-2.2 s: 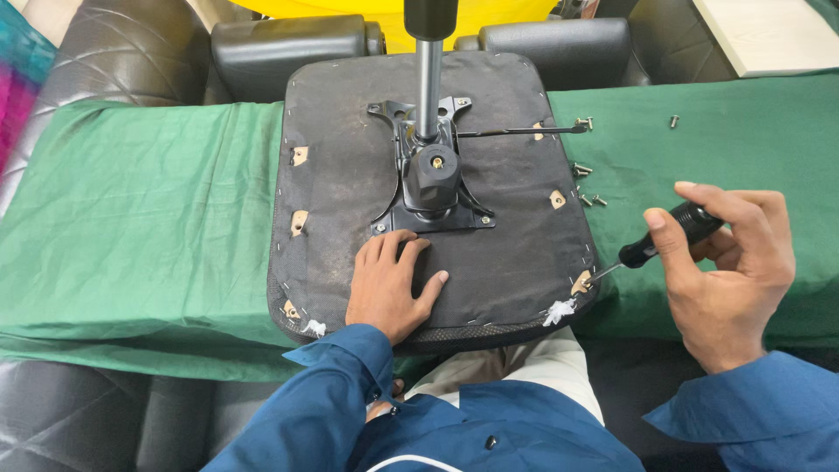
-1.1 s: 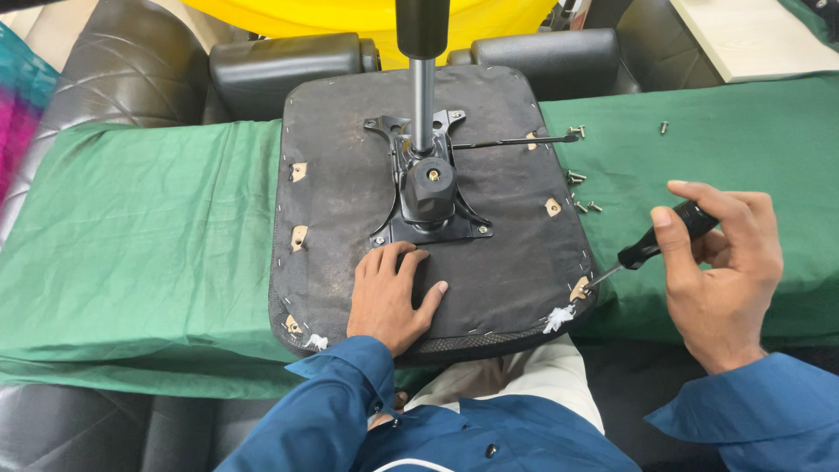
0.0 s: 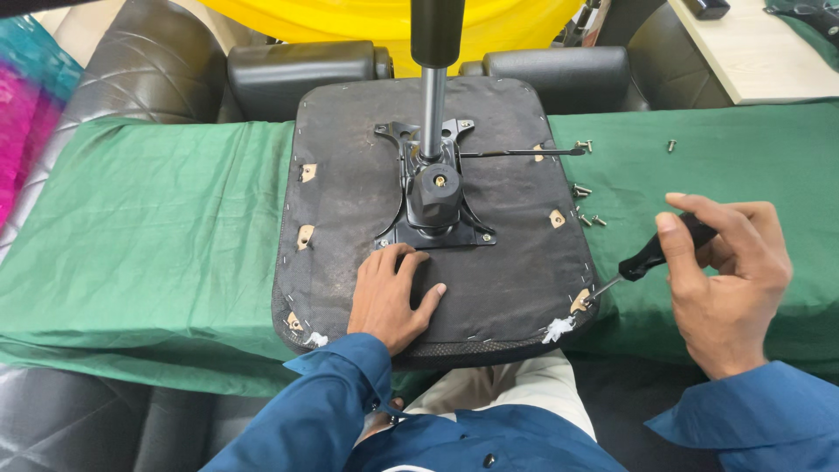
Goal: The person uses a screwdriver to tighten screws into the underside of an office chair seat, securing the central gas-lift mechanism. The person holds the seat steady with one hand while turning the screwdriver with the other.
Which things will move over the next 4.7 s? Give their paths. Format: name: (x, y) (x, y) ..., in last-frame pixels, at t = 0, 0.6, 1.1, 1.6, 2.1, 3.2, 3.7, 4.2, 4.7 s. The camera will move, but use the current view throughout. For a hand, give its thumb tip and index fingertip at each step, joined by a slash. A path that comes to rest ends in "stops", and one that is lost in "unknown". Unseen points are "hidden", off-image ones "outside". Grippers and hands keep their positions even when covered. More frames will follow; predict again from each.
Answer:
left hand: (442, 289)/(424, 255) (432, 253)/(407, 210) (431, 253)/(407, 208) stops
right hand: (663, 219)/(674, 199) (659, 220)/(667, 192) (653, 215)/(666, 191) (655, 211)/(660, 187) (665, 214)/(669, 189) (666, 229)/(678, 199) (687, 229)/(686, 194) (686, 227)/(685, 181) (698, 225)/(693, 186)

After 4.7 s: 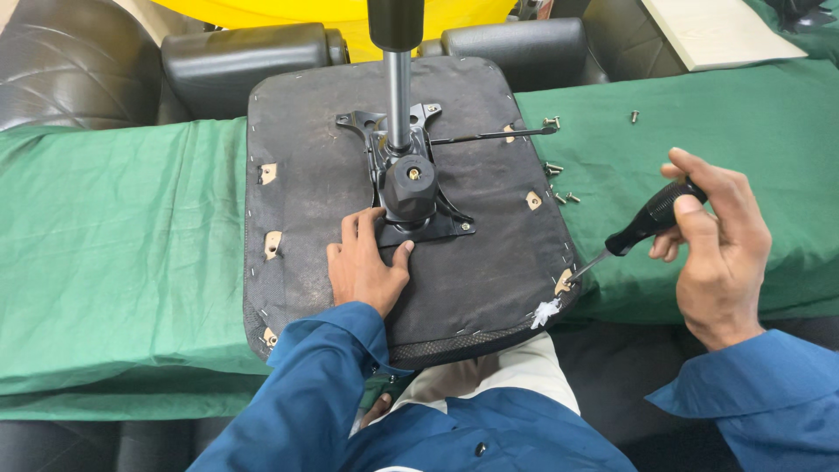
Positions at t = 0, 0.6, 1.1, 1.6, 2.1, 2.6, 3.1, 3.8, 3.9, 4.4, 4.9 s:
black-handled screwdriver: (638, 229) (633, 224) (635, 224) (631, 224) (627, 228) (648, 199) (503, 222) (493, 225) stops
right hand: (685, 206)/(677, 167) (669, 201)/(665, 161) (671, 201)/(666, 159) (642, 201)/(652, 169) (639, 201)/(648, 174) (678, 156)/(703, 133) (496, 267)/(509, 245) (556, 193)/(552, 176) (556, 193)/(552, 176) (561, 196)/(555, 187) (563, 185)/(560, 179)

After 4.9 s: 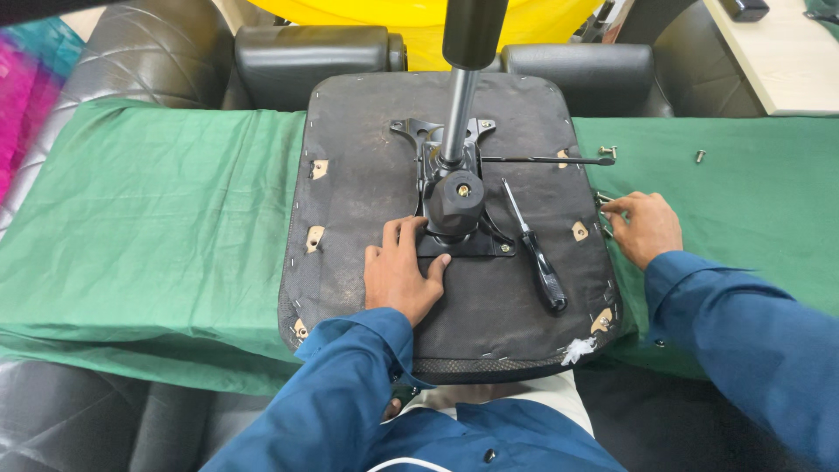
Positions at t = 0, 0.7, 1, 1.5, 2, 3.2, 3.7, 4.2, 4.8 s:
black-handled screwdriver: (535, 250) (535, 250) (535, 250) (535, 250) (535, 250) (608, 173) (650, 169) stops
right hand: (609, 217)/(606, 210) (577, 236)/(575, 223) (599, 214)/(595, 211) (590, 221)/(587, 221) (600, 207)/(598, 217) (603, 167)/(663, 92) (644, 156)/(699, 100) (639, 163)/(687, 106) (638, 160)/(691, 102)

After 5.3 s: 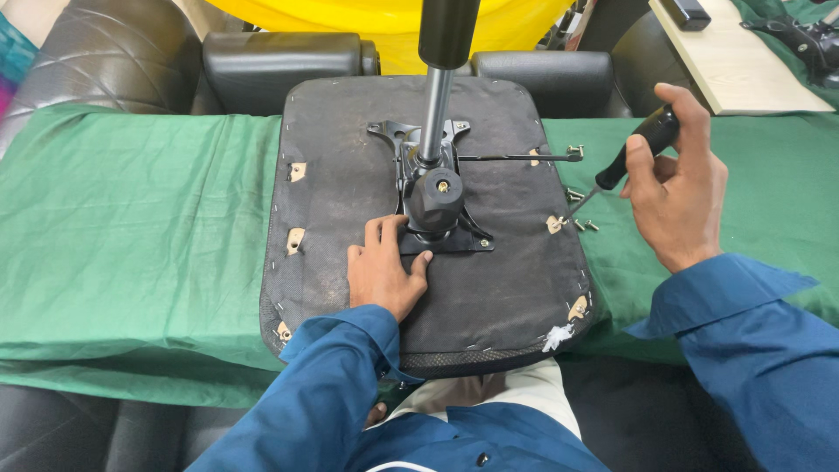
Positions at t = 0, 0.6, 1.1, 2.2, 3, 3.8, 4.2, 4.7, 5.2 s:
black-handled screwdriver: (623, 163) (617, 162) (620, 162) (628, 152) (622, 157) (620, 153) (619, 153) (614, 161) (607, 171)
right hand: (633, 143)/(664, 95) (612, 143)/(643, 92) (630, 124)/(653, 82) (654, 110)/(669, 68) (632, 113)/(652, 78) (631, 111)/(651, 73) (640, 115)/(655, 73) (636, 131)/(651, 92) (610, 155)/(625, 115)

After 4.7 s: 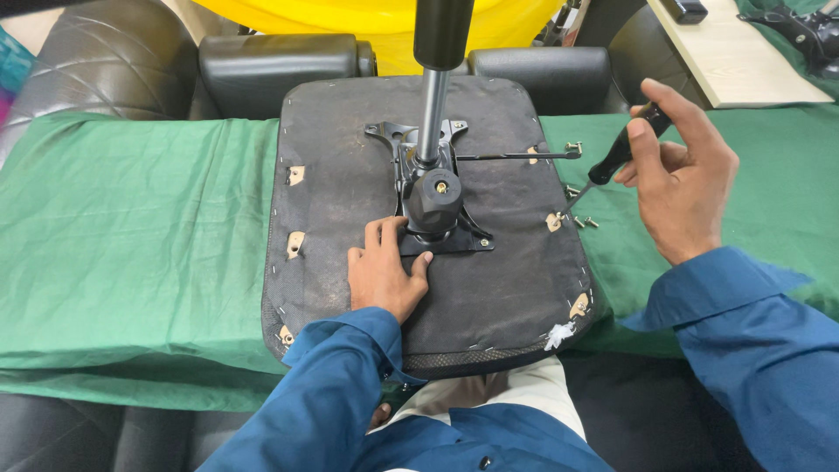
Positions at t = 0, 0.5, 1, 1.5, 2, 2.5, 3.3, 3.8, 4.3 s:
right hand: (636, 129)/(650, 89) (610, 153)/(625, 113) (636, 131)/(645, 93) (630, 123)/(640, 90) (625, 123)/(641, 98) (636, 120)/(655, 81) (642, 122)/(662, 90) (636, 121)/(649, 89) (656, 116)/(655, 81)

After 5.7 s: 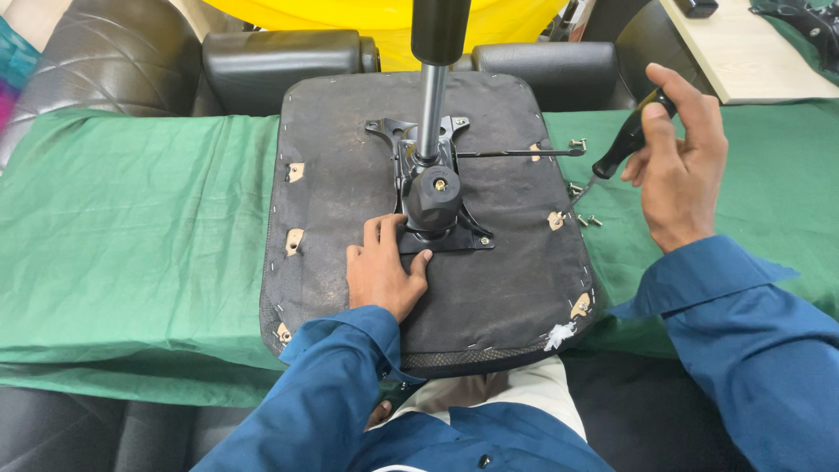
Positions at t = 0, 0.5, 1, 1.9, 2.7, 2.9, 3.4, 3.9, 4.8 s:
right hand: (650, 108)/(650, 70) (661, 121)/(667, 75) (662, 129)/(675, 72) (670, 123)/(673, 78) (647, 117)/(656, 92) (671, 130)/(675, 81) (664, 124)/(670, 81) (647, 120)/(667, 76) (656, 124)/(664, 81)

